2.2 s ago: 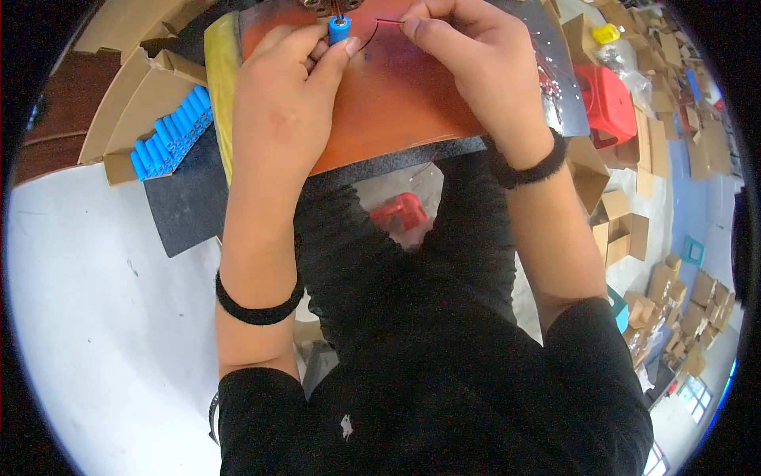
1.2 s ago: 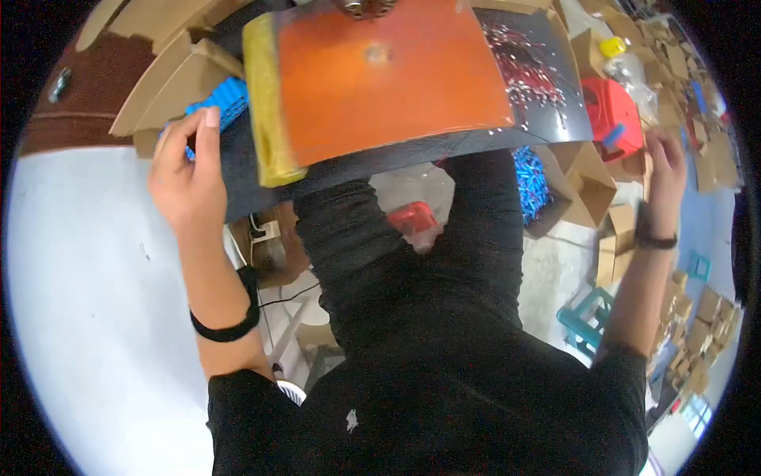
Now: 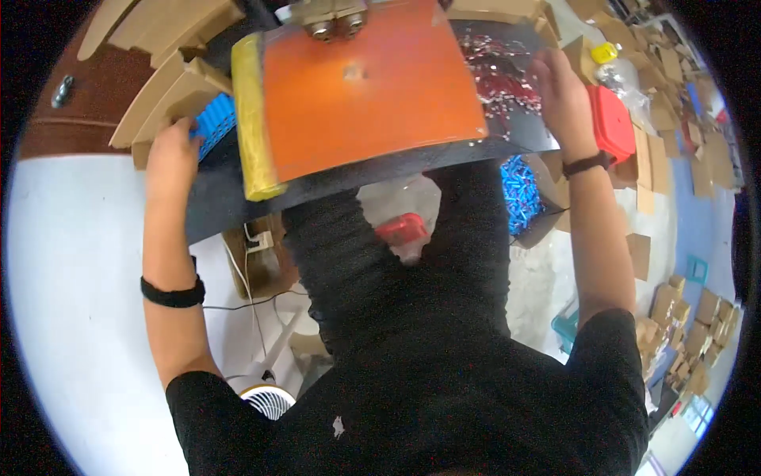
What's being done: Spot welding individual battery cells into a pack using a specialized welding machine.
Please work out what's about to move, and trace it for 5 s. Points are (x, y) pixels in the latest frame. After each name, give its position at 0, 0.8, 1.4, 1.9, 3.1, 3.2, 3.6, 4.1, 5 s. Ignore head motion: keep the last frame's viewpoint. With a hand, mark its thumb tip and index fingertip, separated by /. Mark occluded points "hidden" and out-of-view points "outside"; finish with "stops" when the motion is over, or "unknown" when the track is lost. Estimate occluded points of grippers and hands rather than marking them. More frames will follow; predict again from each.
blue battery cell: hidden (191, 119) (336, 97) (342, 67) (347, 93) (356, 90) (346, 65) (346, 60) (344, 58)
red and black lead wire: hidden hidden (442, 72) (418, 75) (398, 43) (394, 48) (379, 60) (374, 62) (373, 58)
left hand: (196, 135)/(190, 122) (184, 131)/(181, 103) (335, 116)/(320, 88) (352, 81)/(341, 62) (352, 94)/(342, 74) (364, 103)/(356, 81) (355, 81)/(341, 66) (356, 76)/(343, 59) (356, 70)/(336, 55)
right hand: (539, 65)/(539, 58) (515, 65)/(509, 64) (471, 92)/(467, 87) (466, 99)/(468, 91) (435, 62)/(436, 55) (429, 57)/(427, 47) (391, 57)/(393, 52) (392, 59)/(393, 58) (390, 49)/(390, 56)

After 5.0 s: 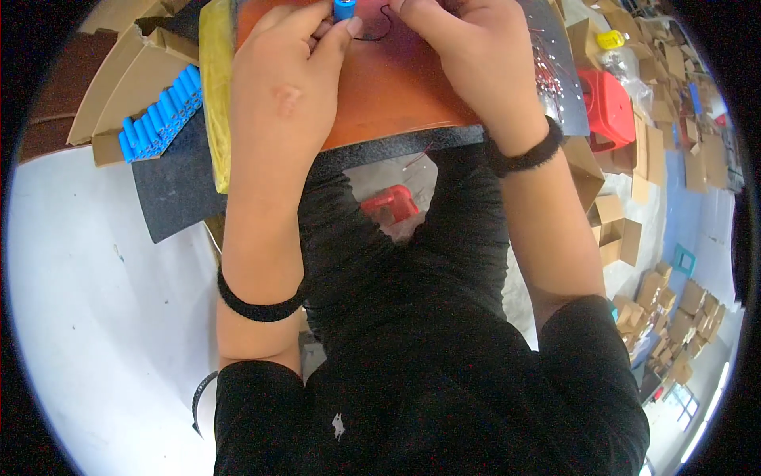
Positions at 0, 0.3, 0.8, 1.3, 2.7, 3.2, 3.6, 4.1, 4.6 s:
blue battery cell: (344, 10) (341, 8) (350, 12) (631, 153) hidden hidden hidden hidden hidden
blue battery cell: hidden hidden hidden hidden (144, 93) (312, 53) (349, 24) (343, 16) (346, 12)
red and black lead wire: hidden hidden hidden hidden hidden hidden (453, 42) (433, 32) (432, 37)
left hand: (360, 23)/(332, 7) (360, 24)/(335, 11) (361, 31)/(337, 20) (152, 153)/(157, 142) (143, 102)/(131, 78) (323, 72)/(309, 35) (358, 41)/(340, 18) (353, 34)/(332, 11) (362, 31)/(325, 8)
right hand: outside/(405, 9) outside/(404, 8) (407, 6)/(406, 8) (656, 160)/(652, 156) (564, 52)/(567, 52) (571, 92)/(569, 86) (512, 76)/(511, 67) (501, 72)/(503, 62) (497, 75)/(502, 61)

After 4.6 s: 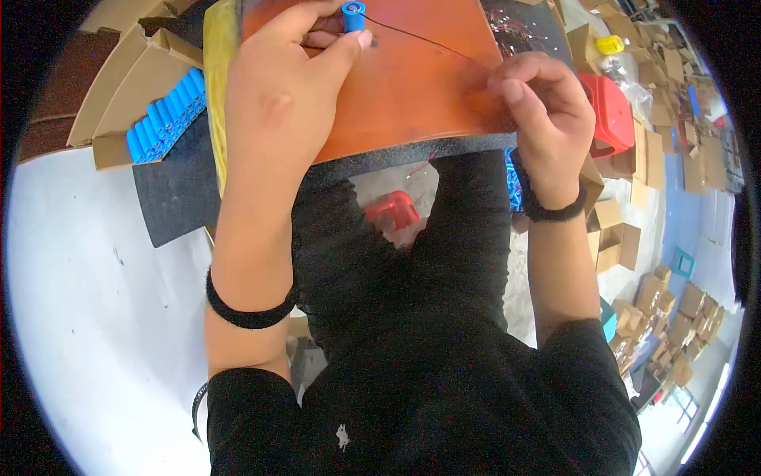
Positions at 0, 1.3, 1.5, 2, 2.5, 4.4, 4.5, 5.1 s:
red and black lead wire: (440, 45) (443, 43) (443, 43) (444, 39) (449, 33) (440, 46) (439, 41) (406, 5)
left hand: (370, 38)/(333, 13) (371, 31)/(352, 20) (369, 29)/(350, 14) (371, 29)/(352, 14) (373, 28)/(340, 12) (364, 37)/(342, 27) (361, 41)/(336, 24) (358, 44)/(346, 27)
right hand: (503, 85)/(508, 71) (504, 82)/(504, 70) (506, 80)/(507, 67) (507, 76)/(509, 64) (518, 73)/(513, 58) (496, 79)/(512, 72) (496, 76)/(511, 70) (454, 19)/(444, 19)

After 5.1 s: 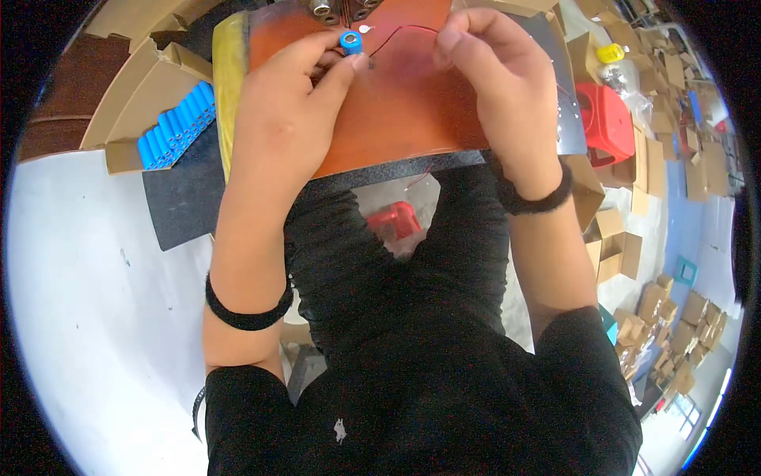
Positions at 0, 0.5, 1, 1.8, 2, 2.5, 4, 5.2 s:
blue battery cell: (351, 44) (354, 36) (354, 31) (575, 123) (622, 157) hidden hidden hidden
red and black lead wire: (402, 26) (389, 17) (376, 29) (611, 122) hidden hidden hidden hidden
blue battery cell: hidden hidden hidden hidden hidden hidden (322, 95) (348, 60)
left hand: (358, 64)/(347, 46) (359, 55)/(340, 40) (364, 51)/(333, 39) (367, 83)/(360, 51) (364, 79)/(357, 47) (277, 189)/(276, 177) (320, 111)/(315, 81) (349, 76)/(334, 53)
right hand: (448, 39)/(438, 39) (432, 25)/(428, 34) (435, 22)/(430, 33) (645, 126)/(636, 122) (666, 172)/(655, 165) (542, 204)/(540, 198) (483, 78)/(494, 78) (582, 81)/(573, 73)

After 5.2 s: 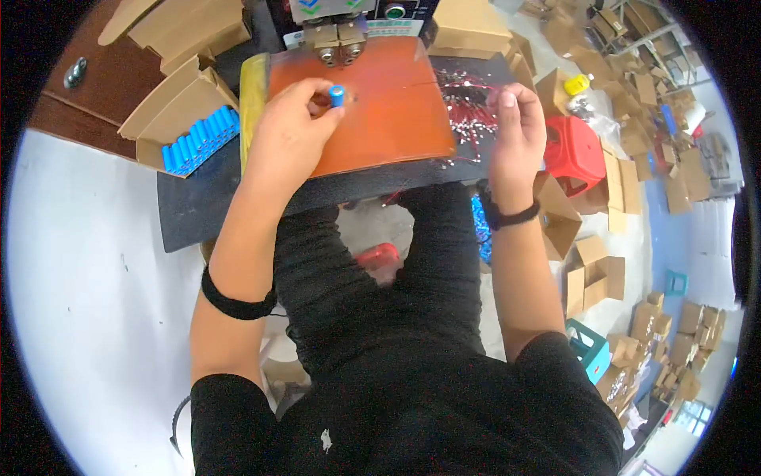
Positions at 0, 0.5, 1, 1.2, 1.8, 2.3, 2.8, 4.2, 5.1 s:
blue battery cell: (337, 96) (343, 90) (347, 84) (345, 84) (344, 84) (348, 102) (340, 80) (515, 147) hidden
red and black lead wire: (434, 83) (401, 67) (403, 70) (401, 65) (401, 68) (394, 61) (374, 69) hidden hidden
left hand: (337, 108)/(327, 92) (346, 107)/(333, 89) (348, 104)/(331, 86) (350, 99)/(331, 80) (347, 100)/(331, 83) (351, 113)/(348, 90) (345, 93)/(333, 83) (239, 107)/(231, 101) (166, 142)/(168, 125)
right hand: (508, 94)/(502, 90) (458, 69)/(456, 62) (464, 74)/(464, 63) (462, 71)/(462, 61) (464, 71)/(458, 62) (430, 63)/(426, 57) (397, 52)/(392, 62) (565, 129)/(554, 130) (478, 117)/(482, 116)

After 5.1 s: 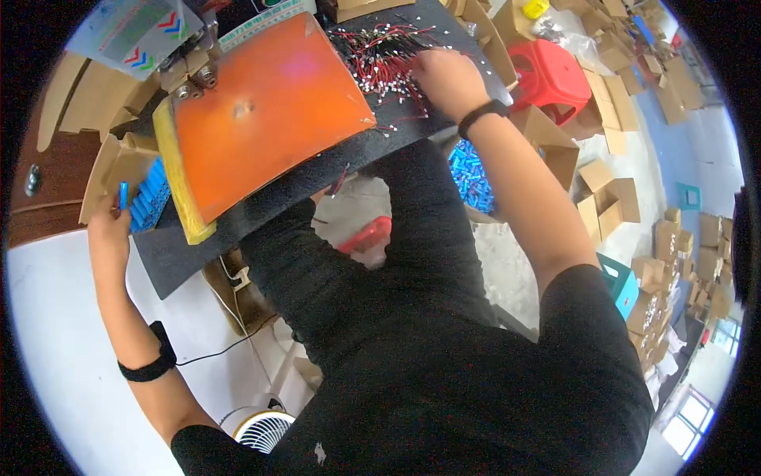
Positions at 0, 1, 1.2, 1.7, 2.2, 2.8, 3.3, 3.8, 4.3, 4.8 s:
blue battery cell: (124, 195) (232, 99) (234, 95) (233, 105) (226, 129) (234, 96) (227, 95) (229, 97) (237, 95) (504, 135)
red and black lead wire: hidden (305, 65) (295, 69) (326, 68) (255, 73) (247, 81) (235, 91) (234, 95) (243, 84) hidden
left hand: (121, 210)/(119, 194) (240, 118)/(233, 102) (243, 111)/(234, 91) (244, 104)/(234, 103) (237, 140)/(225, 115) (239, 109)/(230, 98) (235, 105)/(226, 96) (237, 106)/(226, 98) (232, 115)/(220, 105) (148, 209)/(138, 191)
right hand: (417, 67)/(423, 65) (357, 81)/(354, 82) (347, 85)/(343, 84) (343, 80)/(339, 79) (299, 71)/(302, 74) (277, 69)/(278, 77) (258, 70)/(263, 85) (251, 76)/(263, 93) (256, 79)/(266, 96) (541, 119)/(533, 127)

